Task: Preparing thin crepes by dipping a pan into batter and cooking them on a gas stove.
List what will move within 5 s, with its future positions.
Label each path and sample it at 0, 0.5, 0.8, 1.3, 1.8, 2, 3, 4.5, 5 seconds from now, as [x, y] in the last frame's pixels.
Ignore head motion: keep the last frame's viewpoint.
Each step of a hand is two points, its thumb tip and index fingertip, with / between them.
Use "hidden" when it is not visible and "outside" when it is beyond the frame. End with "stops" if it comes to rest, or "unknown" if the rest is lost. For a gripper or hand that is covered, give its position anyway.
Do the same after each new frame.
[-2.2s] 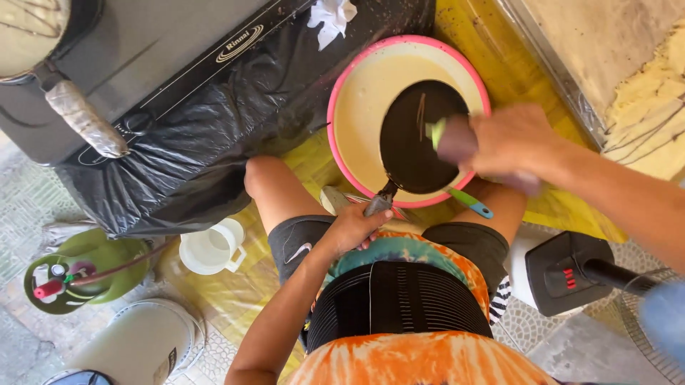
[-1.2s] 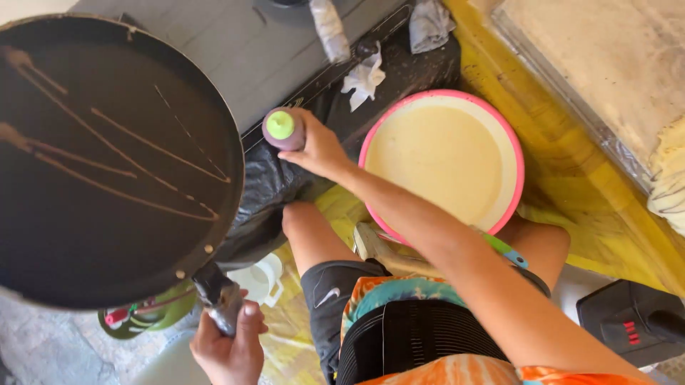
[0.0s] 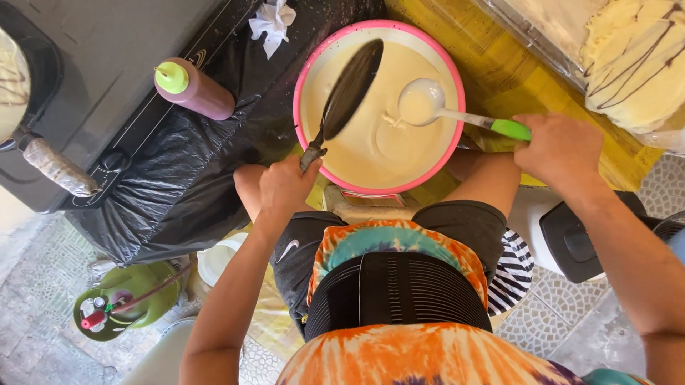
black frying pan with wrapped handle: [352, 89] [332, 69] [333, 83] [374, 42] [412, 101] [418, 91] [355, 85] [393, 95] [405, 88]
ladle with green handle: [469, 118] [426, 89] [419, 65] [424, 103] [451, 96] [491, 80] [467, 116] [436, 169] [436, 177]
left hand: [317, 162]/[299, 175] [316, 139]/[319, 162] [307, 161]/[321, 177] [353, 142]/[365, 163] [377, 162]/[368, 186] [373, 174]/[369, 192] [324, 167]/[303, 185] [333, 166]/[307, 179] [331, 160]/[310, 166]
right hand: [529, 148]/[521, 119] [487, 130]/[478, 96] [487, 116]/[476, 77] [499, 155]/[489, 116] [503, 148]/[504, 113] [531, 150]/[538, 112] [496, 169]/[503, 145] [450, 188]/[449, 178] [442, 195]/[446, 172]

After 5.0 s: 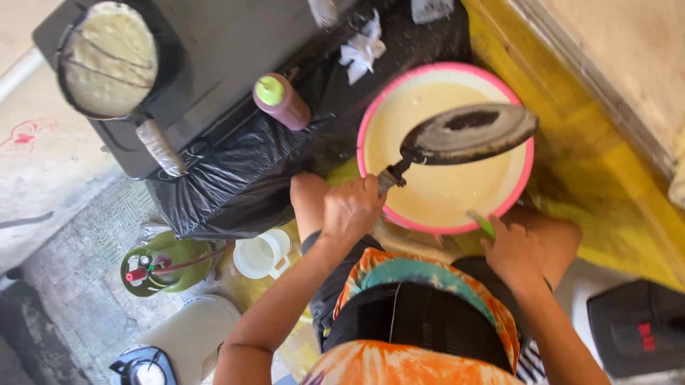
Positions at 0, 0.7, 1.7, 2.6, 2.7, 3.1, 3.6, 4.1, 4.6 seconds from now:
black frying pan with wrapped handle: [469, 134] [428, 145] outside outside outside outside outside outside hidden
black frying pan with wrapped handle: [323, 11] outside [665, 101] outside outside [371, 5] [111, 140] [428, 140] [490, 168]
chocolate squeeze bottle with green cap: [281, 102] [281, 102] [281, 102] [281, 102] [281, 102] [271, 102] [257, 104] [515, 199] [558, 193]
ladle with green handle: [482, 222] [496, 237] stops
left hand: [390, 188]/[368, 190] [391, 208]/[381, 219] outside [418, 187]/[432, 202] [471, 198]/[481, 203] [445, 223]/[441, 184] [220, 264]/[223, 266] [385, 228]/[368, 246] [435, 236]/[417, 244]
right hand: [485, 242]/[493, 220] outside [684, 247]/[633, 218] outside outside [478, 197]/[423, 183] [259, 137]/[273, 86] [479, 207]/[505, 167] [527, 216]/[560, 190]

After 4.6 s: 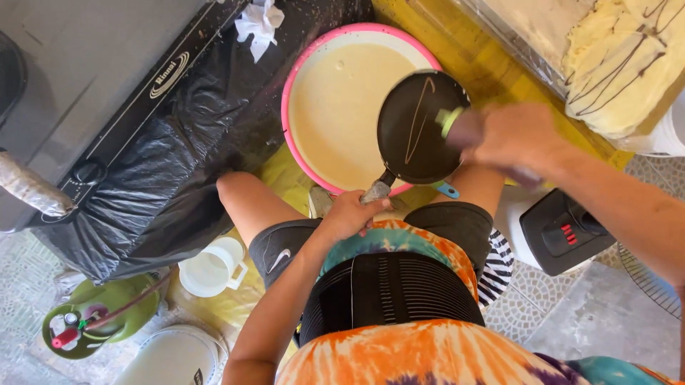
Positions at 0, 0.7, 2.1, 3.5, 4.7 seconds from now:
black frying pan with wrapped handle: [424, 127] [124, 63] [373, 99] [370, 68] [469, 93]
chocolate squeeze bottle with green cap: [487, 139] [333, 61] [218, 92] stops
ladle with green handle: [446, 189] [446, 189] [482, 115] [458, 79] [525, 86]
left hand: [387, 204]/[372, 216] [251, 198]/[228, 191] [342, 175]/[322, 192] [358, 169]/[367, 178] [402, 184]/[393, 191]
right hand: [465, 166]/[488, 135] [322, 96]/[332, 37] [519, 127]/[519, 122] [541, 137]/[536, 110] [574, 155]/[592, 124]

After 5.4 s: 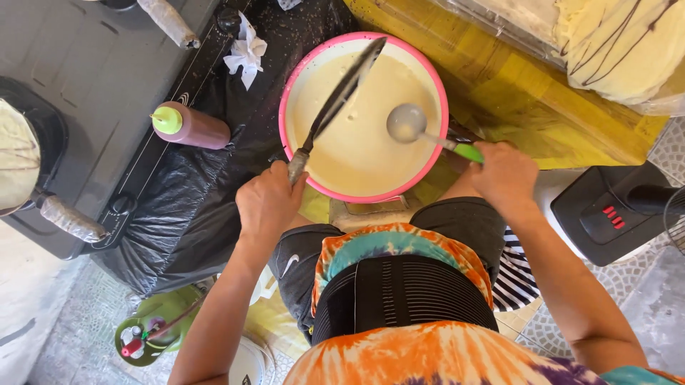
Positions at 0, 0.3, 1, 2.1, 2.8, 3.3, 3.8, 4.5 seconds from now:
black frying pan with wrapped handle: [348, 89] [359, 98] [369, 101] [199, 43] [3, 153] [29, 168] stops
black frying pan with wrapped handle: [15, 155] [15, 155] [15, 155] outside [398, 51] outside outside [139, 108]
ladle with green handle: [439, 141] [425, 159] [432, 163] hidden [455, 175] stops
left hand: [306, 176]/[280, 185] [301, 170]/[275, 181] [299, 174]/[297, 177] [157, 183]/[180, 177] [52, 207]/[79, 208] unknown
right hand: [475, 164]/[477, 149] [453, 174]/[445, 165] [413, 192]/[410, 167] outside [478, 174]/[439, 162] outside outside [311, 191]/[290, 215]

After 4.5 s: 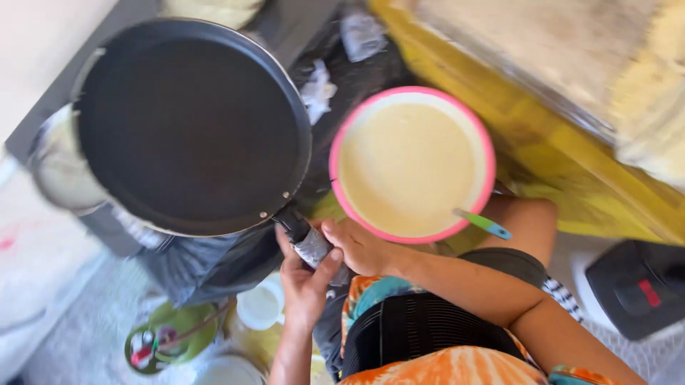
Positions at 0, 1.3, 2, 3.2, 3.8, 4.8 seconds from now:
black frying pan with wrapped handle: [193, 128] [366, 185] [72, 204] [362, 149] [344, 139] [387, 137]
chocolate squeeze bottle with green cap: hidden [428, 182] [241, 147] [228, 148] stops
ladle with green handle: [481, 222] [481, 222] hidden [477, 171] [420, 153] [425, 154]
left hand: [336, 256]/[322, 227] [357, 261]/[360, 264] [211, 312]/[208, 305] [331, 217]/[314, 223] [329, 193]/[331, 210] [357, 190]/[360, 211]
right hand: [327, 224]/[304, 242] [422, 200]/[451, 173] [251, 176]/[240, 129] [540, 196]/[546, 184] [485, 189]/[476, 161] [487, 196]/[487, 165]

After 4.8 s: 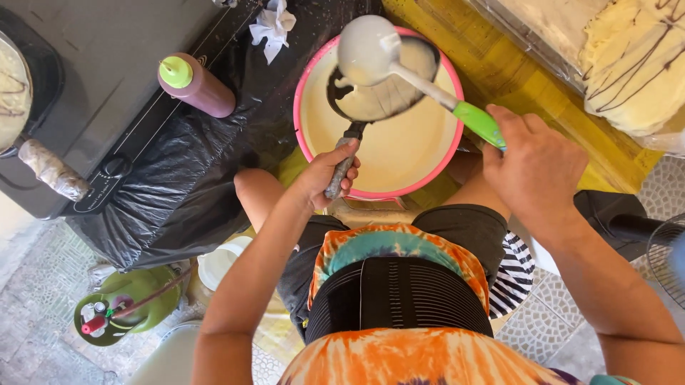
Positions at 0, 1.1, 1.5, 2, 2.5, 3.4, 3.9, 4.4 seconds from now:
black frying pan with wrapped handle: [385, 80] [388, 89] [386, 98] [380, 105] [390, 97] [356, 89] outside hidden
ladle with green handle: [433, 92] [488, 104] [442, 164] [436, 171] [446, 173] [457, 193] stops
left hand: [351, 141]/[354, 164] [354, 178]/[346, 188] [323, 166]/[297, 173] [327, 165]/[307, 168] [322, 155]/[314, 164] [336, 172]/[340, 186] outside [214, 39]/[270, 78]
right hand: [495, 141]/[498, 105] [538, 161]/[549, 139] [481, 190]/[468, 173] [462, 188]/[450, 174] [458, 171]/[466, 154] outside [588, 69]/[539, 58] [654, 174]/[636, 145]

